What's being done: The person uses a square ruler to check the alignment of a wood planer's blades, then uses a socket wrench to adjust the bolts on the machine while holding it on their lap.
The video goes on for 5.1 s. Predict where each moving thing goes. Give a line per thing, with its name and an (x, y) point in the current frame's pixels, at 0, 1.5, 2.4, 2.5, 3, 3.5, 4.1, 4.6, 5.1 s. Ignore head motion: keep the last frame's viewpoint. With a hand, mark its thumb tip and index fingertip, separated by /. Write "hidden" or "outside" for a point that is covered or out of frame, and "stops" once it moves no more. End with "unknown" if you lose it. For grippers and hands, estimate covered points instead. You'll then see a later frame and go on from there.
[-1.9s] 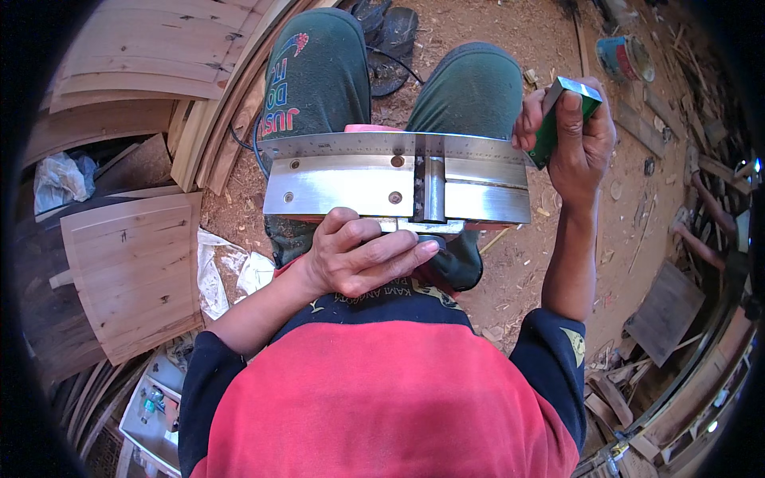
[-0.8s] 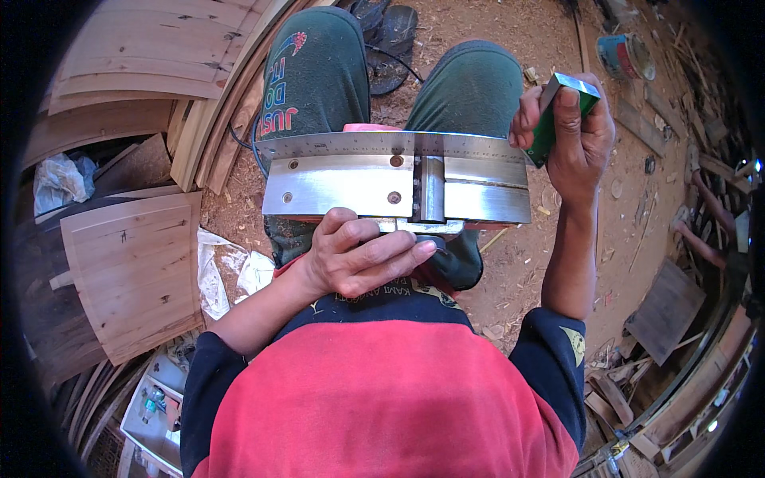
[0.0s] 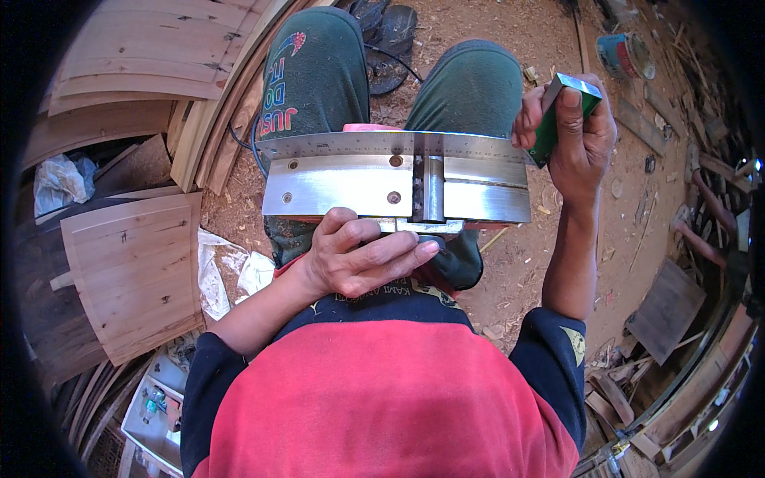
electric wood planer: (394, 191) (402, 184) (401, 183) (399, 181) (392, 178) stops
steel square ruler with green handle: (442, 145) (426, 78) (424, 76) (423, 75) (376, 87) (362, 83) (362, 83) (374, 86) (442, 46)
left hand: (403, 259)/(434, 246) (386, 255)/(410, 246) (405, 254)/(430, 247) (403, 255)/(433, 246) (410, 258)/(441, 248) (418, 261)/(447, 246) (419, 265)/(448, 248) (411, 257)/(443, 243) (415, 254)/(436, 248)
right hand: (571, 97)/(554, 95) (492, 171)/(499, 174) (510, 41)/(525, 37) (509, 48)/(532, 39) (489, 84)/(495, 57) (441, 156)/(436, 145) (443, 155)/(438, 145) (474, 93)/(509, 59) (655, 53)/(622, 27)

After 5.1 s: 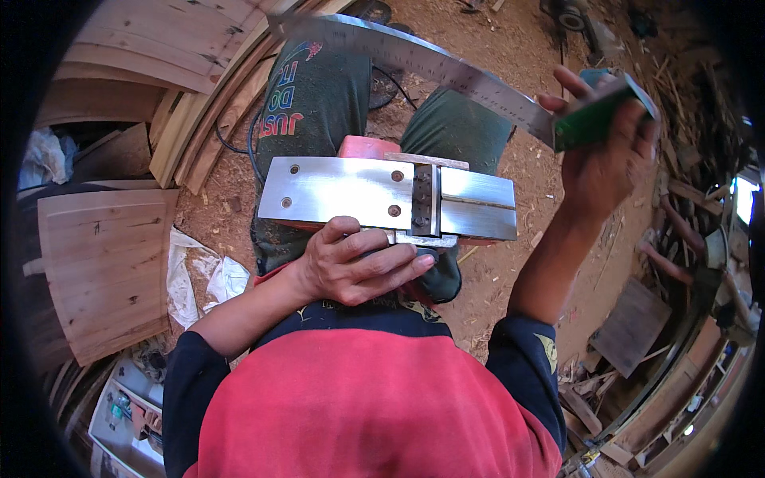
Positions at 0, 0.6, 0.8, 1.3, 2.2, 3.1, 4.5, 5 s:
steel square ruler with green handle: (460, 76) (443, 210) (443, 206) (439, 211) (438, 213) (440, 216) (428, 106) (421, 104)
right hand: (644, 103)/(618, 78) (609, 176)/(593, 143) (604, 172)/(584, 142) (593, 184)/(578, 153) (584, 190)/(574, 160) (582, 196)/(573, 165) (507, 146)/(516, 114) (451, 231)/(421, 218)

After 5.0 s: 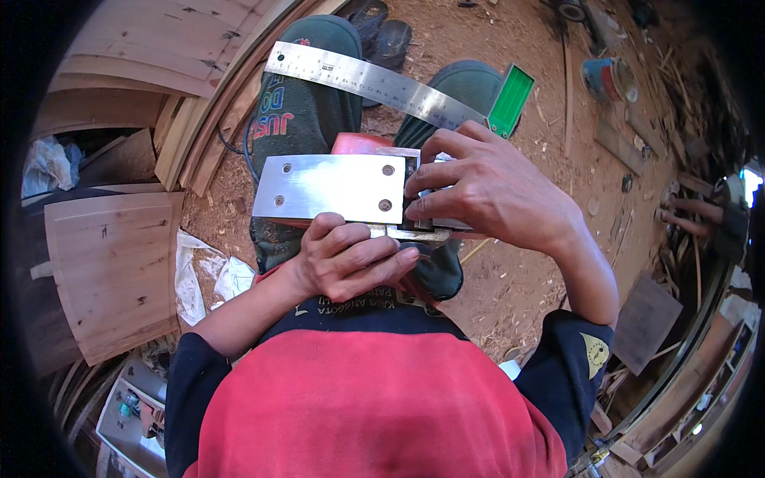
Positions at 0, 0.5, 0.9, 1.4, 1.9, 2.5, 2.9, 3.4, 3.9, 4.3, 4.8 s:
steel square ruler with green handle: (412, 97) (412, 97) (412, 97) (412, 97) (412, 97) (428, 89) (435, 147) (430, 161) (428, 198) (430, 203) (428, 205)
right hand: (447, 226)/(416, 213) (439, 226)/(417, 215) (436, 221)/(418, 216) (441, 185)/(422, 172) (444, 165)/(426, 154) (545, 77)/(531, 69) (605, 116)/(571, 101) (579, 123)/(553, 118) (593, 162)/(567, 152) (594, 172)/(568, 159) (589, 176)/(567, 164)

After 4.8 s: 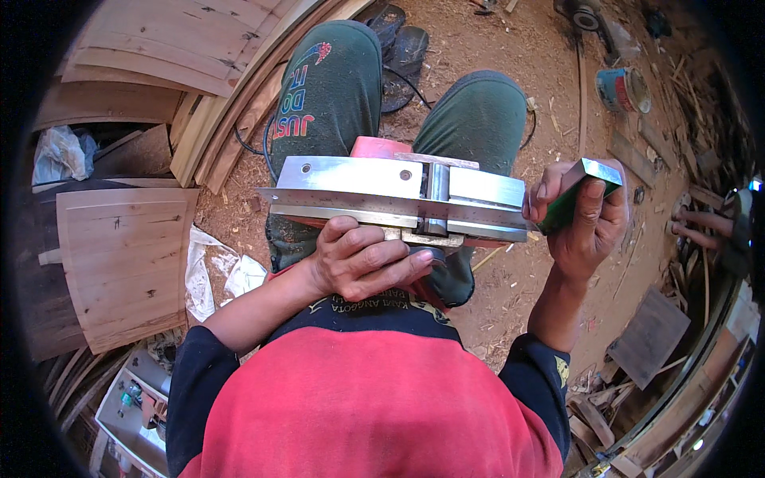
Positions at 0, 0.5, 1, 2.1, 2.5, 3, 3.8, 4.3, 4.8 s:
steel square ruler with green handle: (442, 210) (444, 211) (444, 212) (445, 212) (447, 214) (447, 214) (460, 176) (454, 162) hidden
right hand: (599, 186)/(578, 174) (597, 186)/(574, 177) (596, 185)/(575, 174) (592, 195)/(574, 180) (594, 195)/(576, 181) (592, 195)/(576, 180) (610, 154)/(588, 142) (585, 122)/(565, 118) unknown

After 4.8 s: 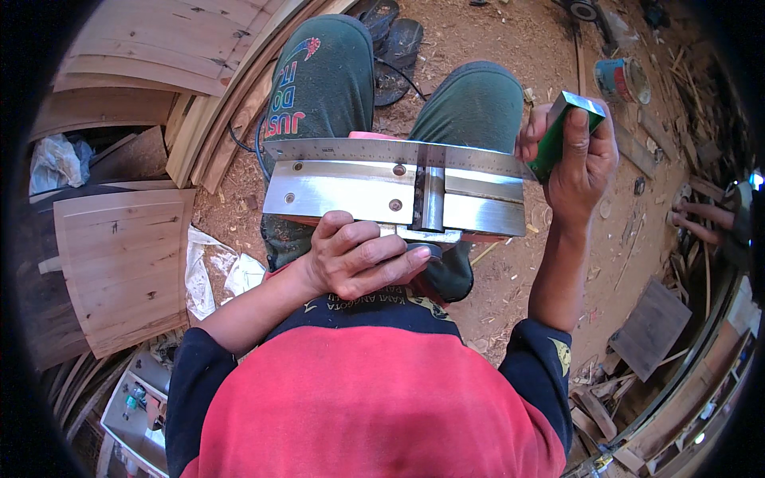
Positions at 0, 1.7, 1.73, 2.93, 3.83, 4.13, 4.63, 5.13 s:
steel square ruler with green handle: hidden (439, 157) (439, 157) (441, 158) (442, 157) (443, 157) (442, 158) (565, 107)

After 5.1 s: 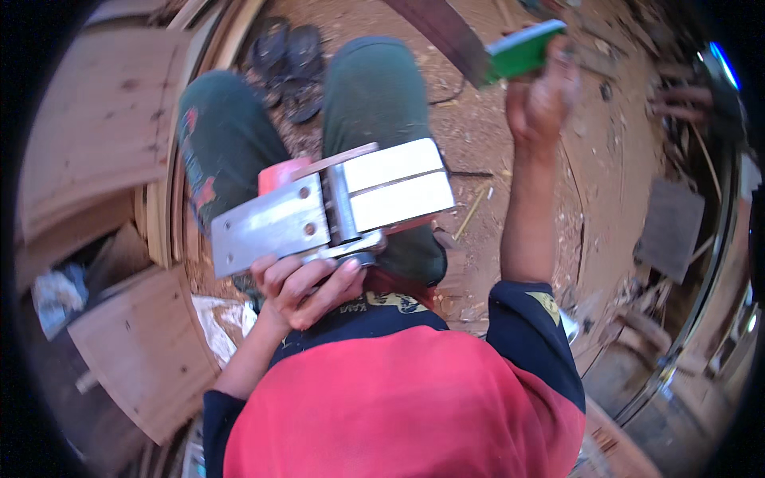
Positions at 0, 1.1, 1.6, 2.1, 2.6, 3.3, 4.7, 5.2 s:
steel square ruler with green handle: (460, 45) (451, 90) (451, 90) (451, 90) (451, 90) (451, 90) hidden hidden
black T-handle socket wrench: (469, 174) (464, 168) (555, 111) (555, 102) (567, 99) (580, 73) (396, 112) (359, 135)
left hand: (352, 268)/(353, 265) (342, 276)/(361, 266) (349, 280)/(368, 264) (342, 285)/(325, 236) (317, 258)/(297, 204) (334, 295)/(331, 216) (336, 281)/(335, 215) (335, 276)/(337, 215)
right hand: (549, 44)/(536, 37) (467, 161)/(475, 157) (559, 104)/(554, 108) (568, 87)/(556, 86) (576, 94)/(569, 87) (594, 67)/(632, 69) (373, 107)/(327, 59) (327, 161)/(240, 141)

